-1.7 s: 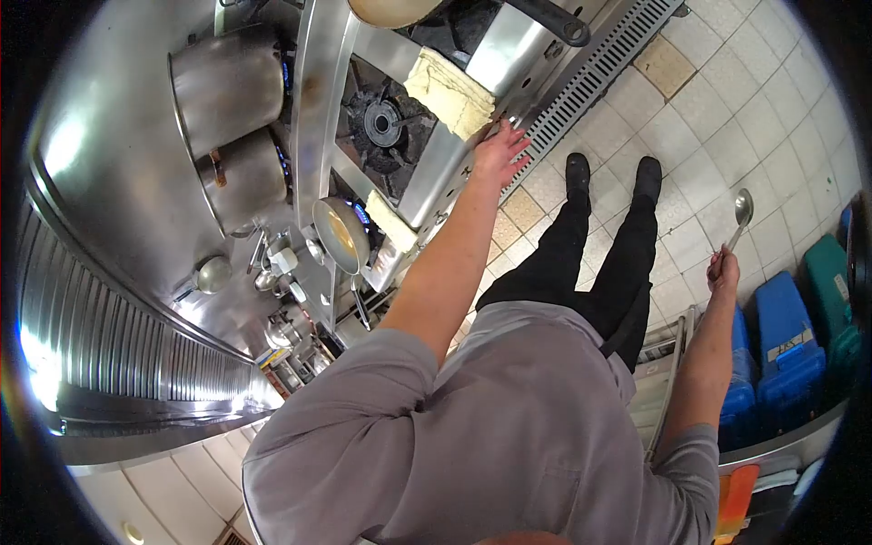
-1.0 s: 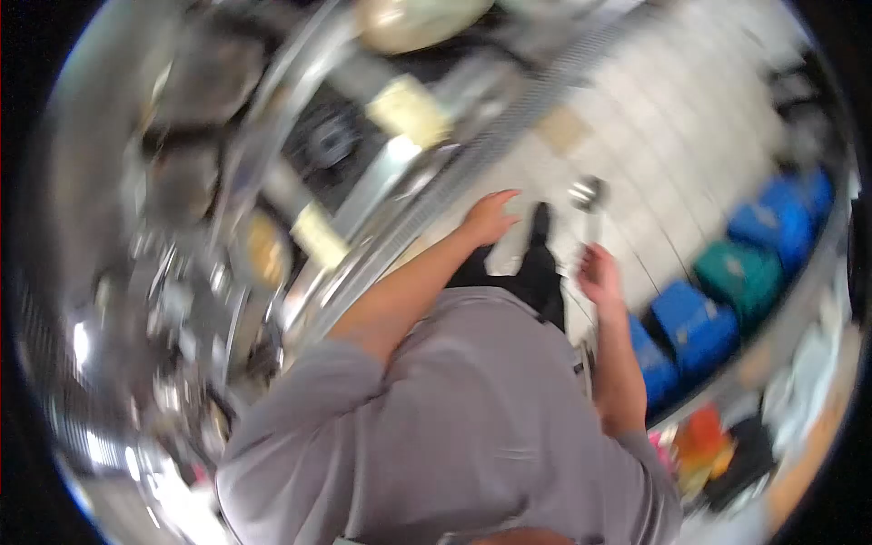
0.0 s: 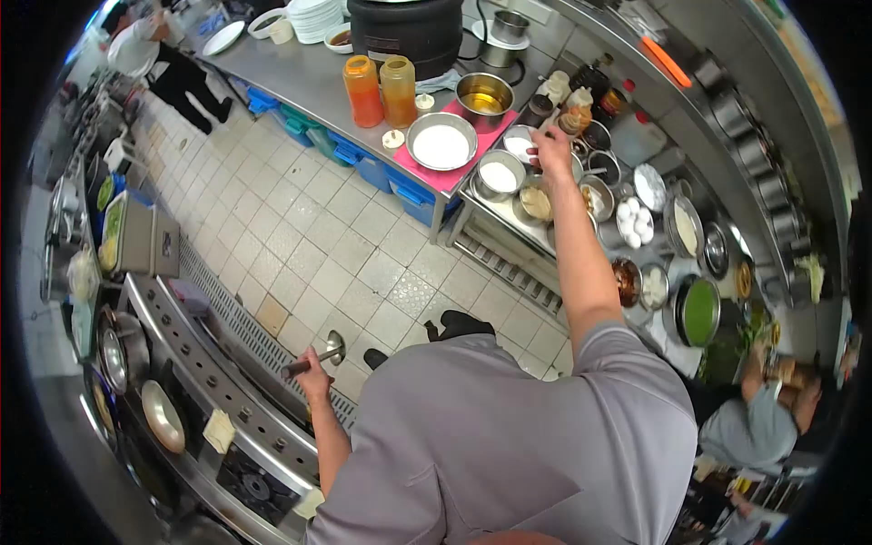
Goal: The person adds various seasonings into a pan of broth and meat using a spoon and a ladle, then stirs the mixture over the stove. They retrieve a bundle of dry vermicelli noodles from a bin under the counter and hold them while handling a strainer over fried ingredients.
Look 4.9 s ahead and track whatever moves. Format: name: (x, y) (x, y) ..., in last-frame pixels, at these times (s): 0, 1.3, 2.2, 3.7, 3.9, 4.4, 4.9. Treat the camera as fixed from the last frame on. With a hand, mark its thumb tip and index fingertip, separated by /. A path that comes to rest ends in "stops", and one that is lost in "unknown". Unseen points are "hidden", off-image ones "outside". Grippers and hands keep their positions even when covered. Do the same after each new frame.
steel ladle with wooden handle: (316, 358) outside outside outside outside outside outside
dark sauce squeeze bottle with dark cap: (537, 110) (431, 166) outside (392, 325) (504, 167) (543, 102) (540, 115)
left hand: (308, 350)/(314, 358) outside outside outside outside outside outside
right hand: (530, 131)/(541, 130) (409, 169)/(429, 135) outside (395, 354)/(385, 309) (490, 190)/(508, 148) (536, 105)/(552, 99) (562, 126)/(586, 114)

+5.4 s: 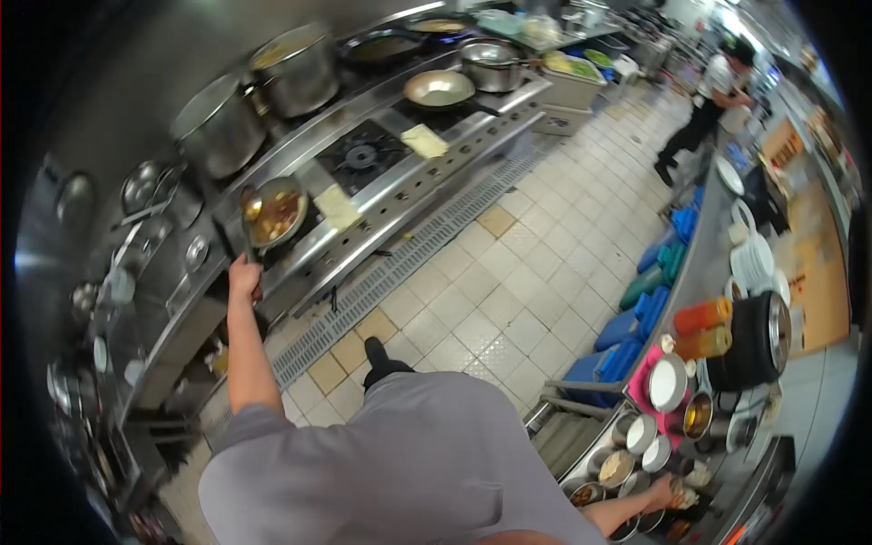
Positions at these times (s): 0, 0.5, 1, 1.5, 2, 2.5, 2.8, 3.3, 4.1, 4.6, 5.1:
steel ladle with wooden handle: (249, 243) (241, 240) (225, 270) (219, 259) (213, 255) (210, 249) (208, 254) (222, 244) (284, 246) (275, 244) (275, 246)
dark sauce squeeze bottle with tan cap: (676, 495) (714, 490) (460, 228) (281, 218) (295, 211) (298, 202) (293, 203) (344, 225) (675, 492) (665, 487) (665, 487)
left hand: (258, 265)/(255, 250) (239, 269)/(236, 251) (223, 294)/(222, 273) (216, 298)/(220, 282) (209, 285)/(215, 273) (204, 273)/(211, 263) (203, 277)/(211, 268) (222, 278)/(219, 261) (288, 252)/(283, 254) (276, 236)/(278, 240) (275, 237)/(276, 241)
right hand: (670, 475)/(672, 488) (731, 469)/(720, 478) (456, 226)/(483, 202) (285, 229)/(290, 209) (297, 221)/(302, 202) (301, 212)/(306, 193) (292, 212)/(297, 191) (334, 230)/(349, 204) (678, 484)/(686, 498) (633, 514)/(628, 517) (647, 511)/(644, 510)

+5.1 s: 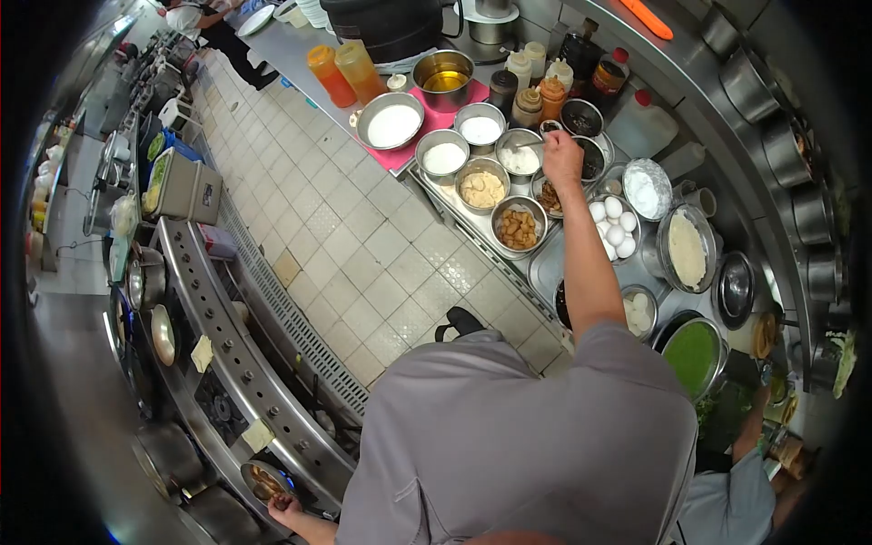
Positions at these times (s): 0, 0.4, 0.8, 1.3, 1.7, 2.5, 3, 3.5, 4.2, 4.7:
steel ladle with wooden handle: (275, 497) (277, 497) (272, 513) outside outside (282, 493) (290, 489) (292, 495) (298, 502) (302, 500)
small metal seasoning spoon: (527, 144) (544, 153) (509, 134) (232, 419) (245, 418) (519, 163) (519, 163) (519, 163) hidden hidden
cream plastic noodle bin: hidden hidden hidden hidden hidden hidden (532, 306) (543, 322) (524, 340) (528, 335)
left hand: (268, 496)/(271, 496) (274, 501)/(275, 500) (287, 507)/(288, 507) (301, 537)/(299, 534) (304, 533)/(300, 528) (300, 484)/(293, 494) (309, 485)/(311, 486) (311, 487)/(291, 491) (311, 487)/(295, 492) (314, 491)/(299, 498)
right hand: (550, 135)/(552, 138) (575, 141)/(573, 145) (522, 120)/(522, 125) (208, 416)/(212, 413) (233, 421)/(235, 419) (539, 168)/(552, 165) (559, 297)/(548, 291) (536, 326)/(533, 320) (539, 328)/(539, 326) (557, 320)/(564, 316)

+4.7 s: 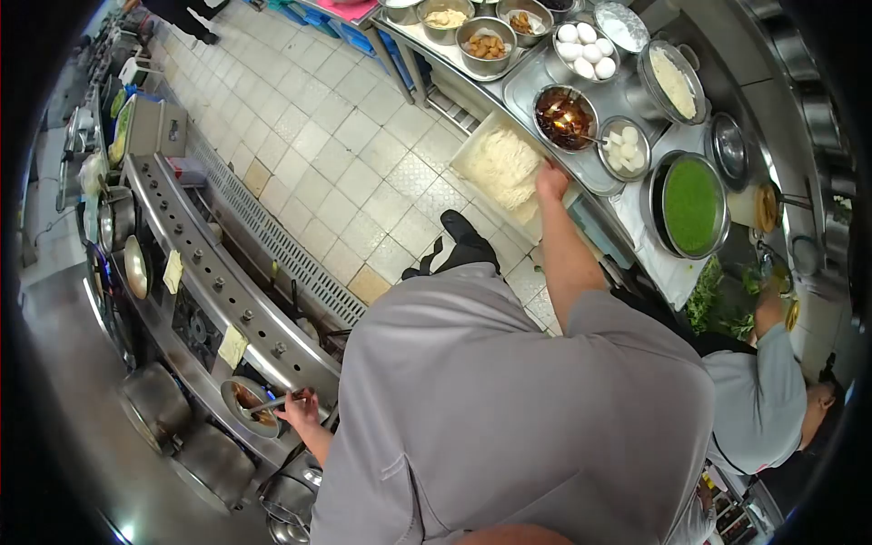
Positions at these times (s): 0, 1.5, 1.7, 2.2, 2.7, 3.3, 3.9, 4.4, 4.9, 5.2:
large bundle of dry vermicelli: (503, 166) (491, 190) (487, 189) (459, 204) (456, 204) (441, 213) (440, 222) (444, 219) (441, 220) (436, 216)
small bundle of dry vermicelli: hidden (537, 174) (537, 174) (543, 198) (515, 154) (520, 153) (524, 165) (525, 163) (524, 162) (517, 152)
left hand: (288, 393)/(276, 408) (457, 207)/(460, 194) (456, 206)/(457, 189) (413, 223)/(415, 213) (403, 233)/(409, 222) (396, 240)/(402, 229) (399, 239)/(401, 227) (399, 235)/(401, 220) (398, 235)/(399, 219) (393, 238)/(393, 223)
right hand: (541, 163)/(548, 160) (514, 218)/(515, 230) (506, 195)/(499, 203) (560, 202)/(552, 193) (530, 156)/(532, 153) (509, 165)/(518, 161) (472, 174)/(476, 174) (471, 174)/(474, 172) (473, 173)/(477, 173) (497, 176)/(498, 175)

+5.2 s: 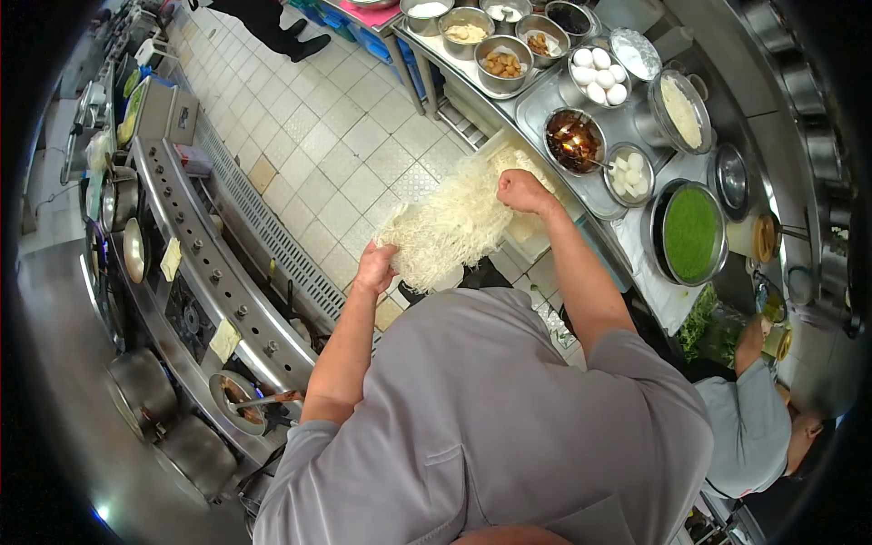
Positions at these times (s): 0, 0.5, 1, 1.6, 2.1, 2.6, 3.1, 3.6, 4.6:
cream plastic noodle bin: (525, 193) (525, 193) (525, 193) (525, 193) (525, 193) (512, 199) (513, 200) (510, 196) (483, 194)
large bundle of dry vermicelli: (440, 229) (437, 229) (430, 222) (361, 207) (342, 229) (332, 228) (308, 232) (280, 242) (319, 477)
small bundle of dry vermicelli: (525, 172) (528, 186) (511, 176) (520, 189) (506, 172) (503, 190) (503, 190) (503, 190) hidden
left hand: (397, 247)/(398, 232) (396, 245)/(396, 233) (380, 252)/(386, 236) (328, 269)/(332, 248) (318, 295)/(321, 273) (308, 297)/(311, 274) (293, 304)/(294, 282) (279, 315)/(279, 290) (370, 499)/(357, 488)
right hand: (503, 193)/(504, 193) (474, 191)/(471, 175) (518, 196)/(521, 180) (544, 191)/(546, 180) (539, 174)/(537, 172) (528, 192)/(525, 181) (540, 204)/(532, 193) (526, 202)/(531, 197) (459, 268)/(458, 260)

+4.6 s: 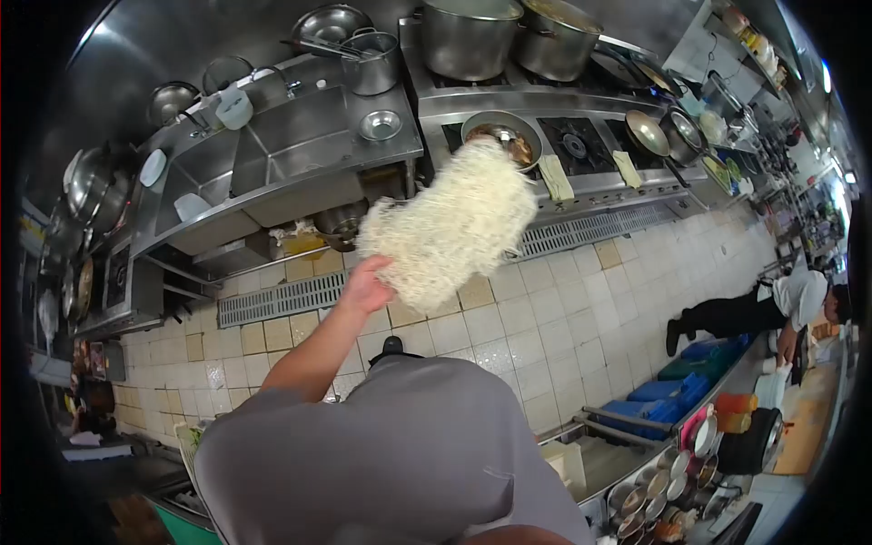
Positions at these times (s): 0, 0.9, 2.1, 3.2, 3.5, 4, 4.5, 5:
large bundle of dry vermicelli: (452, 225) (249, 259) (255, 213) (375, 224) (379, 271) (362, 260) (326, 200) (370, 160)
left hand: (388, 259)/(402, 247) (232, 308)/(236, 295) (223, 286)/(232, 263) (359, 302)/(359, 283) (380, 340)/(370, 320) (364, 329)/(354, 308) (315, 267)/(319, 253) (347, 215)/(348, 204)
right hand: (515, 427)/(518, 427) (471, 344)/(476, 347) (472, 349)/(477, 350) (565, 365)/(569, 364) (535, 318)/(540, 324) (499, 297)/(506, 308) (552, 309)/(558, 326) (548, 258)/(535, 272)

